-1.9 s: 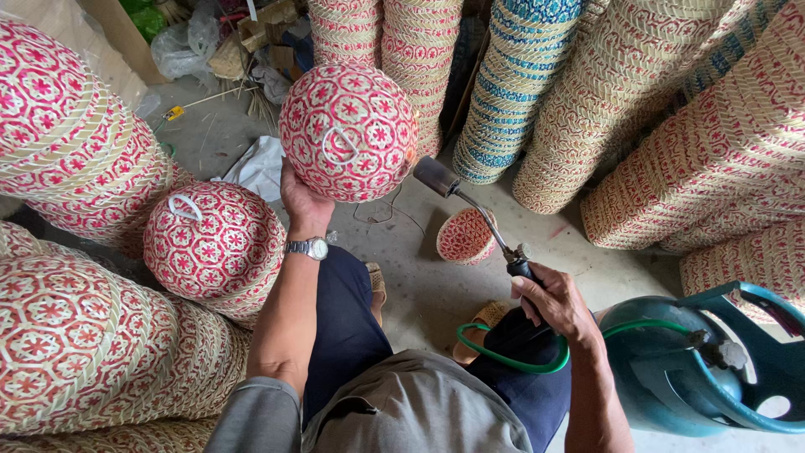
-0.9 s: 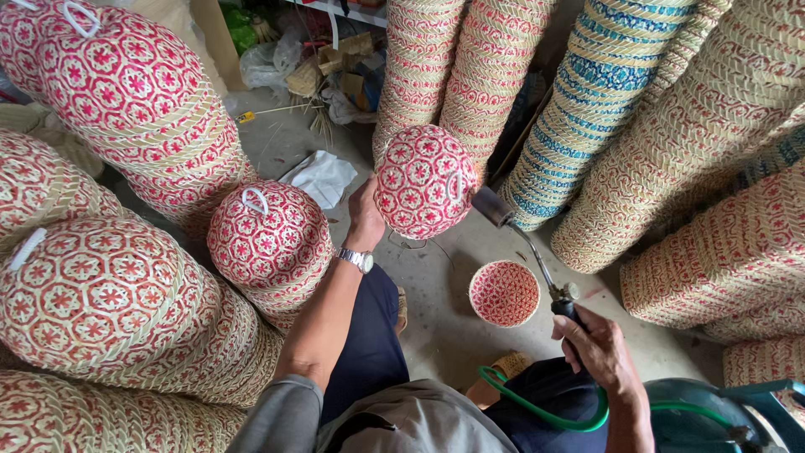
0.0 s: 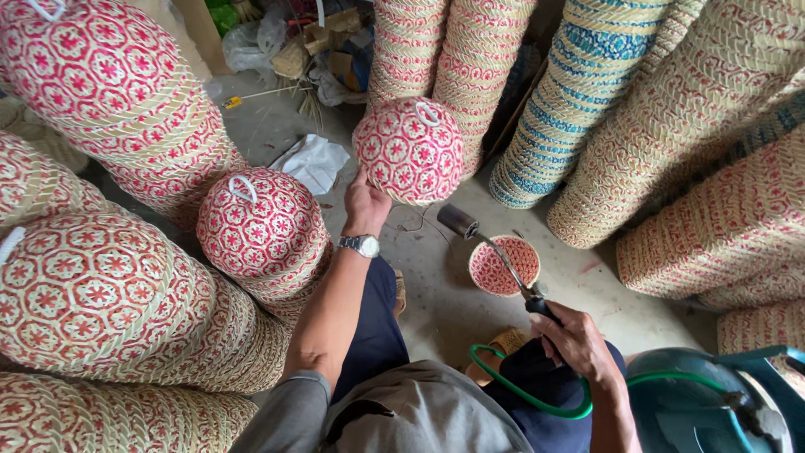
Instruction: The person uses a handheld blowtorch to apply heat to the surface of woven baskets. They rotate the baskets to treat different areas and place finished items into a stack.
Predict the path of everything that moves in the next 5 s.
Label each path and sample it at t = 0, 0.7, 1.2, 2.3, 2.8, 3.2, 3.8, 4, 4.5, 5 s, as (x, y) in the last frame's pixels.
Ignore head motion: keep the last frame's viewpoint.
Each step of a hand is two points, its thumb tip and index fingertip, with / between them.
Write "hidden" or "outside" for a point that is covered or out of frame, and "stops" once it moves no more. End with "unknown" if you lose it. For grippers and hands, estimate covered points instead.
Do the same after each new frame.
red patterned woven basket with white loop: (409, 151) (441, 173) (429, 164) (405, 162) (416, 162) (407, 157) (448, 195) (462, 215) (475, 263) (444, 220)
blowtorch with green hose: (502, 258) (538, 210) (559, 222) (527, 246) (527, 234) (532, 220) (533, 196) (546, 197) (549, 211) (483, 241)
left hand: (361, 165)/(371, 157) (413, 176)/(422, 173) (370, 166)/(380, 159) (351, 170)/(363, 167) (403, 196)/(400, 190) (408, 218)/(414, 211) (447, 261)/(451, 252) (466, 282)/(473, 266) (424, 252)/(428, 253) (405, 241)/(405, 228)
right hand: (536, 319)/(538, 333) (561, 260)/(565, 279) (583, 274)/(585, 294) (551, 298)/(555, 317) (550, 289)/(550, 303) (551, 276)/(552, 292) (510, 245)/(526, 249) (506, 245)/(523, 260) (530, 263)/(541, 267) (496, 290)/(505, 284)

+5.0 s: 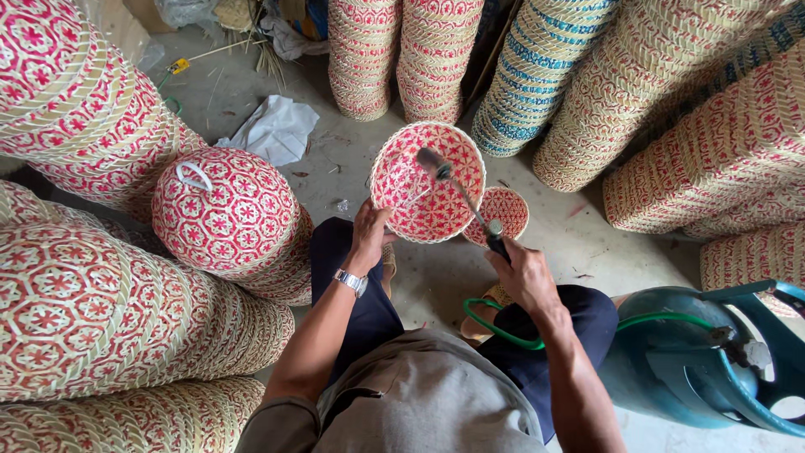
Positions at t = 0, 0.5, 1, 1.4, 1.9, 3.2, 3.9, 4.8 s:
red patterned woven basket with white loop: (428, 182) (416, 169) (383, 158) (434, 186) (441, 208) (407, 166) (380, 137) (382, 143)
blowtorch with green hose: (470, 204) (472, 194) (499, 195) (511, 162) (524, 156) (459, 211) (467, 211) (487, 219)
left hand: (387, 209)/(386, 194) (384, 208)/(378, 192) (383, 215)/(372, 197) (429, 243)/(429, 226) (396, 234)/(404, 220) (384, 213)/(368, 192) (368, 194)/(339, 175) (368, 196)/(348, 182)
right hand: (487, 254)/(496, 247) (484, 249)/(494, 243) (497, 248)/(500, 261) (483, 208)/(494, 216) (511, 206)/(518, 210) (473, 255)/(479, 249) (485, 269)/(493, 266) (504, 275)/(505, 281)

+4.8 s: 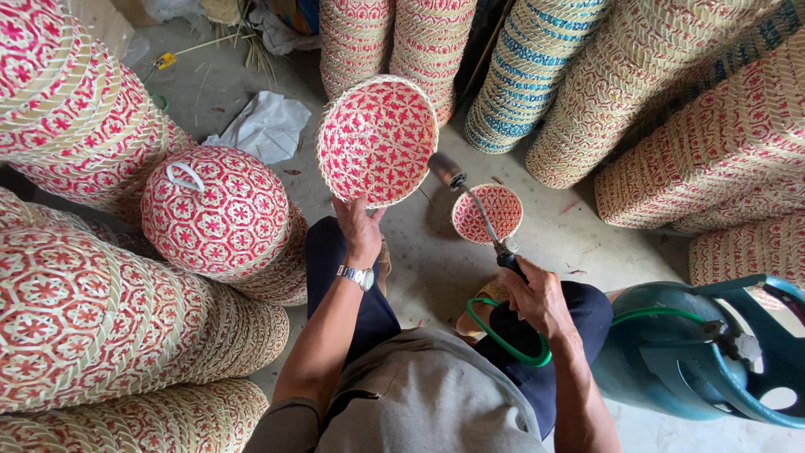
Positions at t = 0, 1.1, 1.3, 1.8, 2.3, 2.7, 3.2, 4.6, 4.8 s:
red patterned woven basket with white loop: (377, 142) (397, 157) (390, 155) (391, 179) (370, 121) (329, 79) (148, 138) (204, 201) (212, 209)
blowtorch with green hose: (483, 216) (513, 227) (518, 233) (540, 212) (550, 205) (556, 215) (535, 209) stops
left hand: (363, 195)/(343, 181) (351, 174)/(350, 166) (339, 147)/(343, 147) (350, 137)/(354, 138) (374, 179)/(376, 171) (332, 158)/(312, 141) (108, 211)/(86, 161) (232, 185)/(203, 152) (230, 187)/(189, 146)
right hand: (501, 272)/(502, 279) (530, 277)/(525, 294) (542, 279)/(537, 300) (578, 259)/(565, 269) (574, 265)/(561, 280) (566, 271)/(552, 268) (549, 265)/(538, 260) (542, 266)/(533, 260) (540, 265)/(530, 259)

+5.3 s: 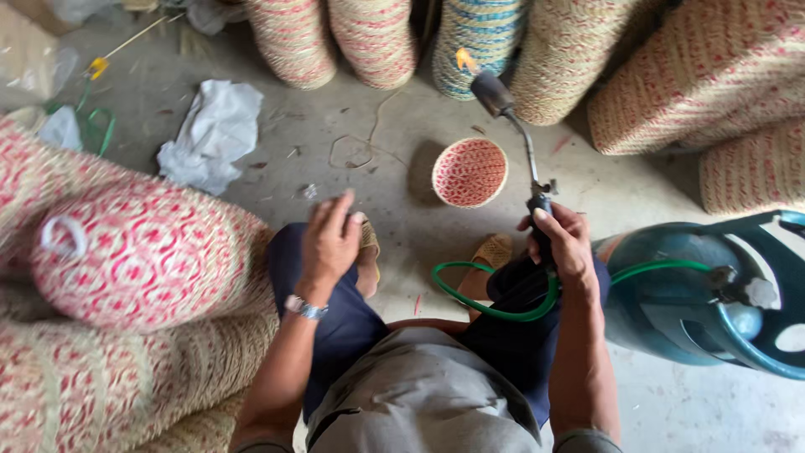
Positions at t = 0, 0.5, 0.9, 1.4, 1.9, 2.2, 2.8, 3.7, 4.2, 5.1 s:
red patterned woven basket: (469, 172) (469, 172) (457, 177) (455, 193) (391, 198) (348, 160) (267, 179) (319, 121) (353, 143) (343, 136)
blowtorch with green hose: (530, 157) (495, 113) (500, 107) (501, 106) (500, 118) (507, 138) (522, 172) (459, 206) (444, 166) (471, 183)
left hand: (356, 218)/(349, 195) (465, 205)/(461, 211) (458, 197)/(460, 204) (441, 206)/(445, 207) (393, 226)/(392, 214) (340, 209)/(343, 195) (290, 234)/(279, 211) (315, 182)/(301, 162) (333, 196)/(328, 174) (303, 177)/(306, 161)
right hand: (538, 210)/(528, 217) (505, 165)/(499, 170) (513, 156)/(507, 163) (517, 157)/(508, 163) (511, 171)/(509, 177) (512, 192)/(509, 200) (519, 223)/(515, 232) (490, 261)/(490, 273) (464, 230)/(466, 243) (497, 244)/(493, 256)

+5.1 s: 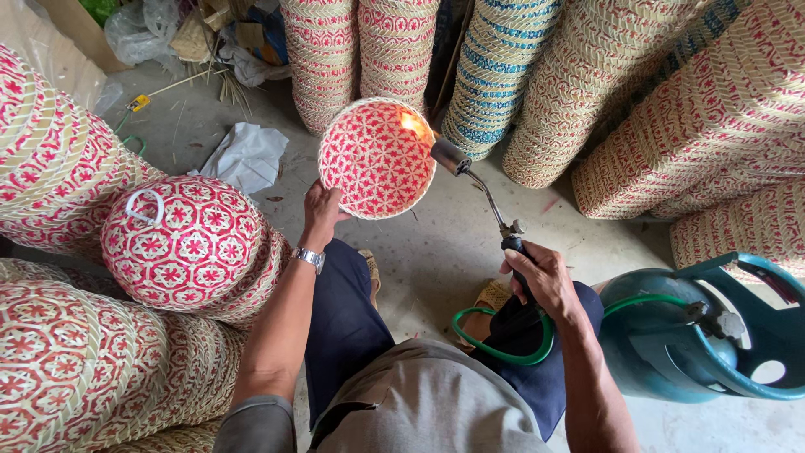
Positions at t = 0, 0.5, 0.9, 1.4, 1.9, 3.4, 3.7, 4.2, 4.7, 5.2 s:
red patterned woven basket: (377, 159) (400, 173) (438, 195) (439, 239) (414, 213) (414, 194) (443, 215) (425, 194) (391, 188) (389, 193)
blowtorch with green hose: (489, 199) (489, 187) (509, 174) (493, 181) (457, 218) (500, 182) (524, 168) (529, 159) (433, 218) (417, 206)
left hand: (338, 189)/(340, 178) (371, 212)/(378, 203) (424, 245)/(428, 236) (398, 213)/(395, 187) (367, 225)/(370, 212) (389, 239)/(380, 214) (401, 240)/(391, 215) (382, 235)/(386, 215) (375, 234)/(365, 213) (373, 237)/(362, 216)
right hand: (510, 251)/(505, 264) (490, 241)/(490, 255) (480, 222)/(489, 230) (489, 235)/(501, 238) (488, 265)/(491, 273) (479, 243)/(494, 245) (495, 222)/(509, 229) (518, 211)/(519, 219) (462, 261)/(466, 260) (449, 251)/(456, 251)

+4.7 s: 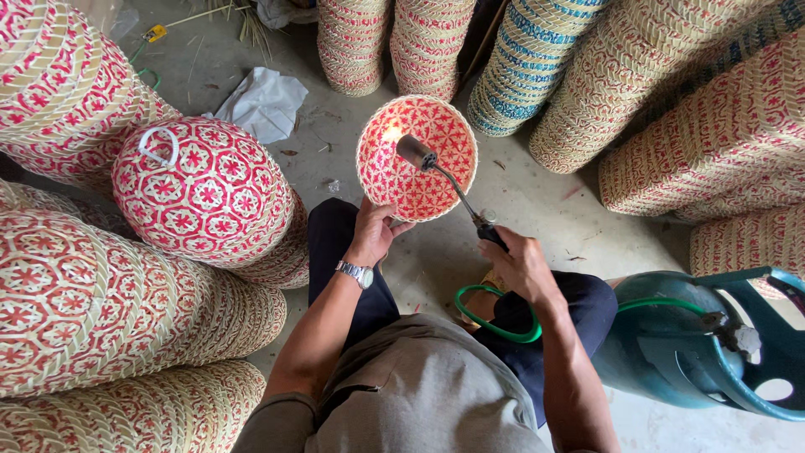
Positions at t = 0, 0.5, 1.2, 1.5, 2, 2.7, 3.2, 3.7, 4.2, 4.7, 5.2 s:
red patterned woven basket: (416, 159) (413, 164) (403, 156) (424, 152) (397, 128) (384, 112) (370, 118) (386, 135) (398, 137) (405, 153) (408, 163)
blowtorch with green hose: (459, 195) (446, 181) (489, 170) (455, 178) (486, 201) (462, 213) (490, 192) (511, 191) (519, 194) (526, 200) (529, 184)
left hand: (394, 205)/(385, 182) (391, 208)/(381, 185) (379, 200)/(362, 175) (400, 200)/(389, 179) (384, 183)/(364, 161) (376, 174)/(347, 152) (369, 177)/(351, 162) (364, 181)/(355, 168) (363, 167)/(359, 157) (360, 162)/(360, 152) (363, 142)/(362, 142)
right hand: (484, 244)/(488, 243) (473, 232)/(479, 233) (510, 227)/(512, 239) (477, 225)/(481, 236) (503, 256)/(507, 266) (491, 259)/(498, 267) (507, 248)/(509, 254) (527, 245)/(530, 256) (538, 243)/(543, 259) (549, 242)/(552, 261) (555, 235)/(554, 254)

